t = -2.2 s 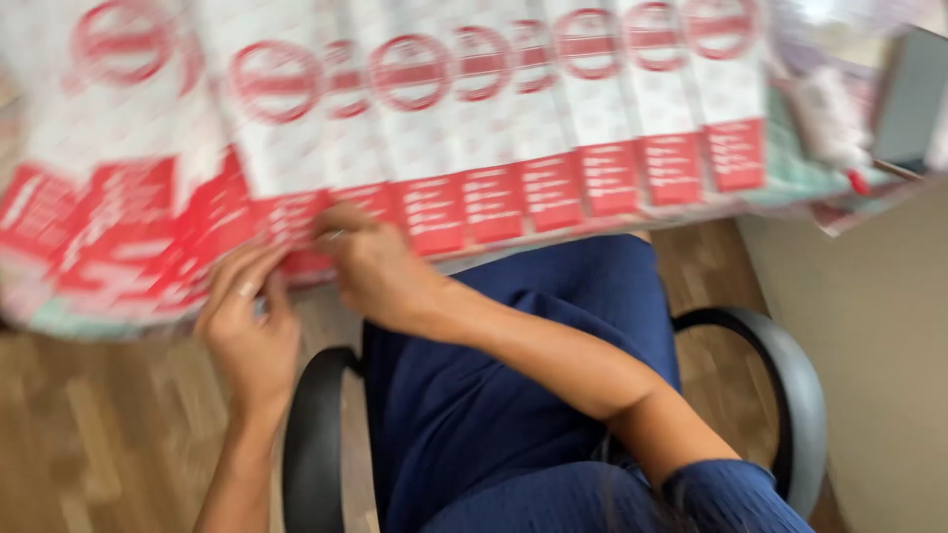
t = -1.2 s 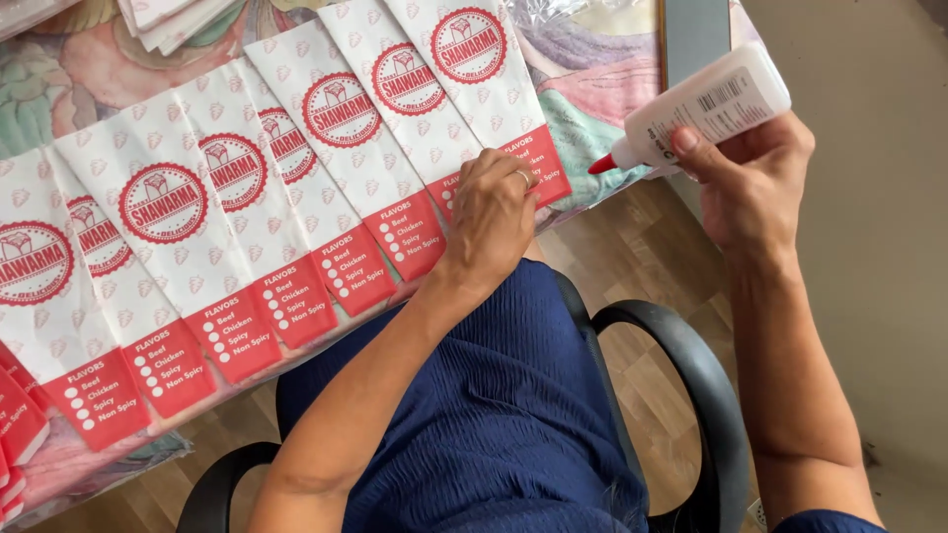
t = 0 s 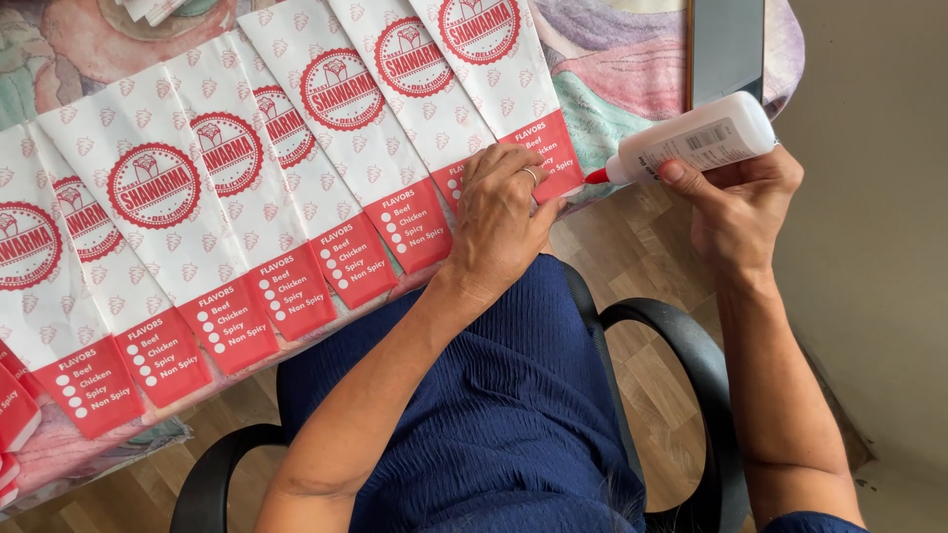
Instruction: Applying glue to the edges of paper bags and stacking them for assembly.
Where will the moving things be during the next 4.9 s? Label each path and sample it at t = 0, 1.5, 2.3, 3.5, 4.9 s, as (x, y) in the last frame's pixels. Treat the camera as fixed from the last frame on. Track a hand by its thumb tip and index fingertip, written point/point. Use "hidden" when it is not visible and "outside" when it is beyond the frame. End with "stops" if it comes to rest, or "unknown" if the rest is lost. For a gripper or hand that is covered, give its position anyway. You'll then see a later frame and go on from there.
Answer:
white glue bottle with red tip: (687, 142) (606, 173) (604, 184) (476, 225) (457, 228)
left hand: (562, 199)/(548, 177) (492, 232)/(483, 214) (489, 226)/(480, 212) (430, 283)/(419, 248) (379, 296)/(363, 281)
right hand: (662, 166)/(696, 141) (584, 203)/(614, 166) (580, 212)/(611, 196) (478, 257)/(487, 213) (453, 259)/(466, 220)

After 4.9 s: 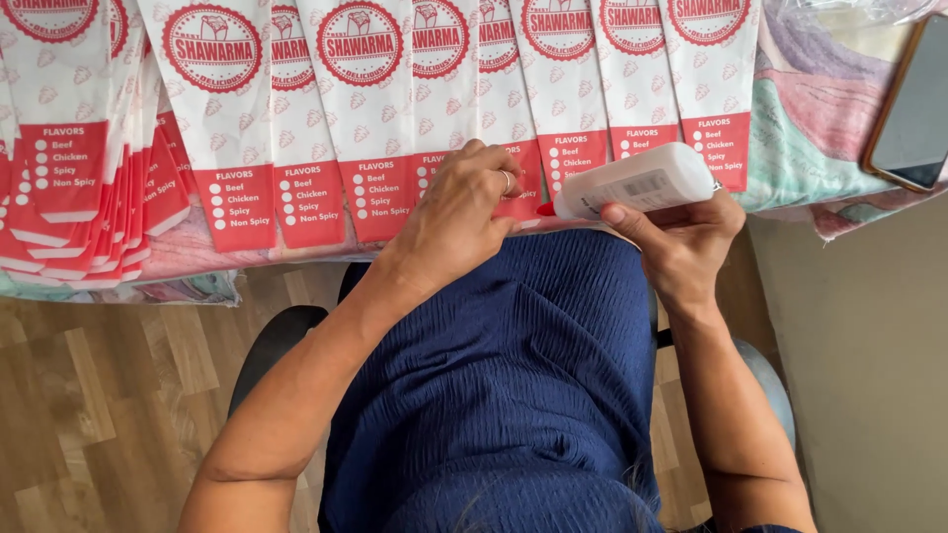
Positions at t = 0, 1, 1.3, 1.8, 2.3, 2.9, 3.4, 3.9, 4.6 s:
white glue bottle with red tip: (634, 184) (583, 194) (658, 187) (529, 193) (579, 186) (566, 193) (478, 194) (504, 188) (495, 197)
left hand: (516, 224)/(510, 204) (496, 191)/(517, 196) (487, 189)/(499, 182) (439, 243)/(443, 208) (441, 224)/(441, 204) (431, 217)/(443, 208) (370, 245)/(368, 218) (373, 235)/(368, 218) (330, 217)/(361, 207)
right hand: (610, 212)/(640, 180) (565, 226)/(593, 188) (637, 207)/(675, 209) (513, 225)/(531, 186) (561, 212)/(588, 171) (546, 223)/(576, 181) (469, 226)/(485, 183) (491, 219)/(513, 172) (476, 219)/(511, 208)

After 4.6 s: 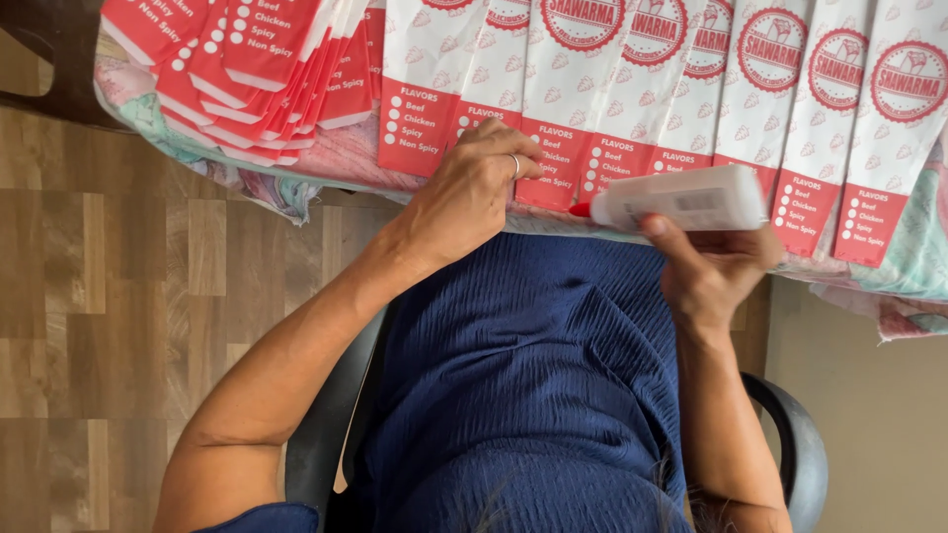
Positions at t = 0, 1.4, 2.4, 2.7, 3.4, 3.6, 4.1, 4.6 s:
white glue bottle with red tip: (677, 201) (543, 156) (439, 124) (519, 136) (504, 145) (627, 148) (918, 190) outside
left hand: (507, 170)/(542, 170) (450, 174)/(467, 175) (377, 184)/(394, 157) (393, 163)/(394, 147) (362, 167)/(389, 146) (311, 213)/(347, 190) (746, 222)/(759, 213) (819, 263)/(852, 234)
right hand: (648, 217)/(687, 217) (524, 187)/(552, 144) (410, 155)/(435, 144) (488, 163)/(519, 172) (486, 180)/(512, 136) (612, 176)/(624, 152) (932, 199)/outside (876, 268)/(895, 245)

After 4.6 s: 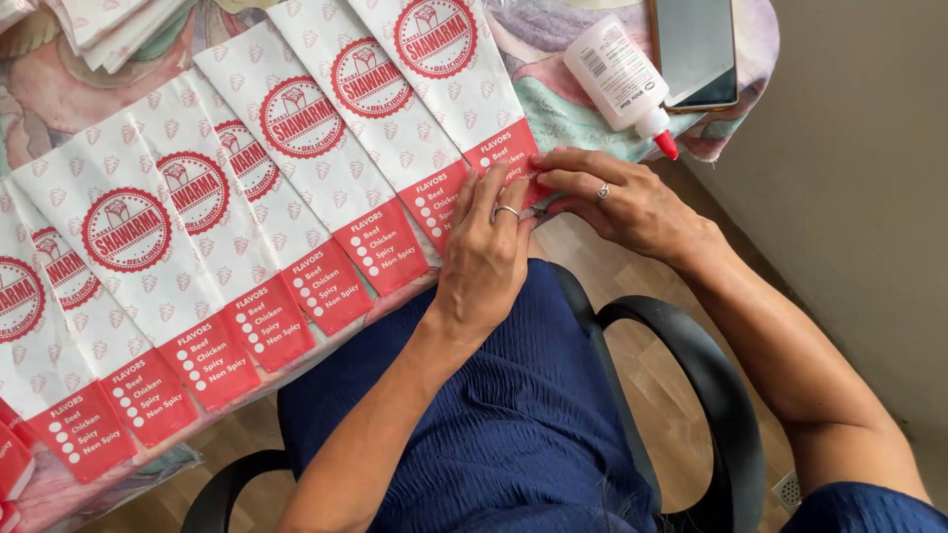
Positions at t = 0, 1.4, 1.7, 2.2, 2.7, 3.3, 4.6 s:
left hand: (528, 216)/(519, 181) (479, 220)/(491, 197) (519, 198)/(499, 196) (440, 260)/(435, 237) (451, 256)/(447, 252) (443, 243)/(422, 255) (382, 299)/(372, 282)
right hand: (550, 200)/(538, 176) (536, 180)/(549, 166) (537, 179)/(544, 165) (471, 242)/(456, 231) (473, 241)/(473, 242) (453, 227)/(472, 223) (404, 284)/(394, 283)

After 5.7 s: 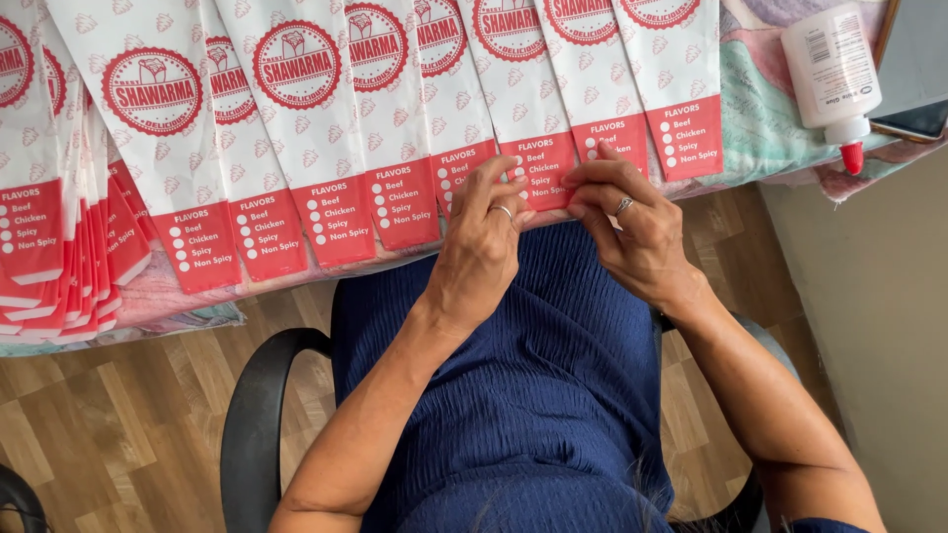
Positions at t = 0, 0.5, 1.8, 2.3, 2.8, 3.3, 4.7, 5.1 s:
left hand: (529, 207)/(523, 210) (524, 205)/(508, 197) (457, 237)/(454, 222) (456, 222)/(447, 227) (448, 225)/(426, 223) (440, 229)/(447, 216) (386, 238)/(371, 241) (361, 231)/(353, 230)
right hand: (567, 197)/(568, 202) (542, 196)/(567, 186) (486, 226)/(479, 224) (478, 213)/(489, 214) (486, 206)/(489, 199) (482, 209)/(477, 200) (407, 232)/(418, 228) (413, 229)/(411, 220)

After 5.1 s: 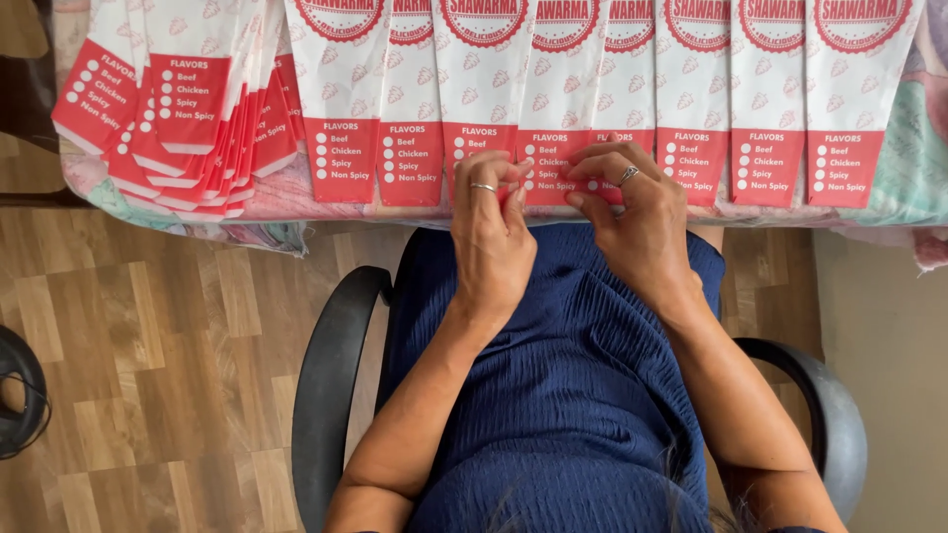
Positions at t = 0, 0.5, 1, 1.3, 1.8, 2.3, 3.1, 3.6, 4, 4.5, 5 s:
left hand: (519, 179)/(518, 176) (516, 189)/(524, 177) (456, 210)/(452, 190) (454, 209)/(451, 205) (447, 189)/(435, 194) (454, 182)/(443, 177) (386, 212)/(378, 186) (378, 211)/(377, 204) (380, 191)/(362, 200) (358, 183)/(346, 174) (301, 198)/(283, 176)
right hand: (565, 190)/(573, 179) (586, 189)/(566, 171) (489, 210)/(482, 196) (486, 213)/(486, 210) (481, 192)/(496, 194) (486, 197)/(486, 179) (412, 207)/(399, 192) (406, 210)/(408, 205) (407, 192)/(420, 203) (410, 188)/(402, 178) (415, 185)/(390, 166)

